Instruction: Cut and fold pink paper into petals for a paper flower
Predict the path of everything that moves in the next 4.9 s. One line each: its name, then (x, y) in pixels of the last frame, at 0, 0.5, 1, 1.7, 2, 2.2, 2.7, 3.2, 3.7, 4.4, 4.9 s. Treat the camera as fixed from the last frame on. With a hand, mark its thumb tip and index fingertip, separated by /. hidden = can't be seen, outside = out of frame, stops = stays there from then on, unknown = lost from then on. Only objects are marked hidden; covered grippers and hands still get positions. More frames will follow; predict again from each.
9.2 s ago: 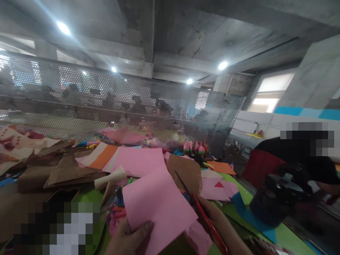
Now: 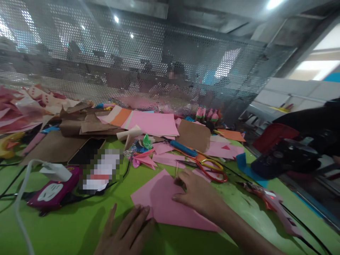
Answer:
pink paper sheet: (167, 202) (168, 204) (171, 204) (172, 205) (176, 201) (178, 176) (177, 174) (177, 179) (177, 186) (182, 186) (176, 217)
left hand: (151, 246)/(154, 219) (144, 216)/(149, 192) (151, 204)/(150, 192) (152, 202)/(156, 185) (154, 188)/(163, 173) (156, 157)/(152, 149) (159, 164)/(161, 167) (157, 166)/(157, 164) (153, 162)/(154, 167) (172, 179)/(166, 163) (158, 204)/(173, 199)
right hand: (175, 198)/(177, 186) (177, 200)/(180, 189) (177, 201)/(175, 183) (178, 199)/(176, 183) (179, 188)/(176, 182) (186, 170)/(181, 160) (186, 169)/(181, 163) (186, 172)/(183, 165) (188, 175)/(186, 175) (183, 174)/(183, 174) (208, 216)/(202, 209)

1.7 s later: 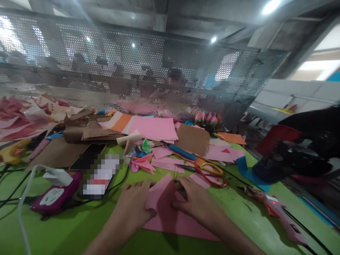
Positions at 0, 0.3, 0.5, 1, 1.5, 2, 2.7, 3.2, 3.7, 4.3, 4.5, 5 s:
pink paper sheet: (169, 210) (173, 205) (174, 180) (174, 178) (174, 183) (174, 190) (178, 190) (173, 222) (177, 238) (173, 238) (168, 223) (169, 221)
left hand: (149, 207)/(154, 190) (151, 193)/(160, 177) (152, 161)/(149, 153) (155, 168)/(158, 171) (154, 170)/(154, 168) (150, 166)/(151, 172) (168, 183)/(163, 167) (155, 208)/(170, 203) (144, 235)/(163, 237) outside/(158, 247) outside/(157, 250) outside/(151, 251)
right hand: (176, 204)/(174, 187) (176, 192)/(173, 186) (181, 173)/(178, 164) (182, 172)/(178, 167) (183, 176)/(180, 169) (185, 179)/(183, 179) (179, 177)/(180, 177) (205, 221)/(198, 214) (212, 239)/(200, 241) (209, 241)/(200, 241) (202, 233)/(200, 238) (195, 223)/(205, 232)

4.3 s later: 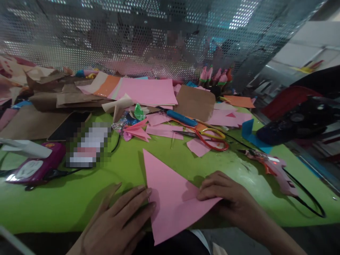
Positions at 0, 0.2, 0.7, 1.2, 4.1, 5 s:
pink paper sheet: (171, 198) (166, 186) (166, 184) (165, 184) (168, 184) (164, 175)
blue utility knife: (180, 118) (180, 118) (180, 118) (180, 118) (185, 111) (231, 193)
left hand: (139, 219)/(155, 206) (137, 220)/(154, 209) (136, 224)/(148, 209) (146, 226)/(155, 201) (169, 200)/(169, 201) (160, 185)/(165, 180)
right hand: (207, 199)/(198, 200) (201, 194)/(198, 197) (194, 185)/(203, 192) (192, 185)/(195, 183) (191, 117)/(189, 111) (251, 203)/(224, 185)

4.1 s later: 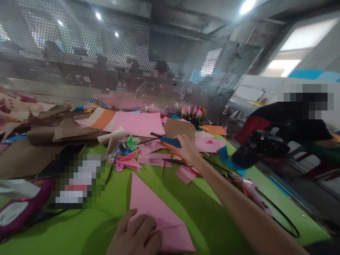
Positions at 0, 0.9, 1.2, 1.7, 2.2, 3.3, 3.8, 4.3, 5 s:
pink paper sheet: (157, 216) (153, 207) (155, 209) (151, 206) (152, 207) (154, 206) (159, 206) (155, 207) (160, 210)
blue utility knife: (170, 141) (214, 220) (216, 220) (214, 224) (214, 232) (200, 238) (195, 240) (186, 243) (183, 184)
left hand: (158, 235)/(158, 237) (149, 218)/(154, 212) (145, 212)/(155, 197) (163, 243)/(177, 217) (167, 252)/(177, 216) (158, 240)/(166, 209) (159, 235)/(168, 206) (143, 220)/(153, 201) (144, 214)/(154, 189)
right hand: (175, 146)/(173, 141) (232, 228)/(207, 211) (233, 226)/(208, 211) (222, 230)/(203, 210) (221, 238)/(206, 219) (208, 242)/(191, 222) (204, 245)/(185, 226) (199, 246)/(180, 227) (186, 191)/(178, 175)

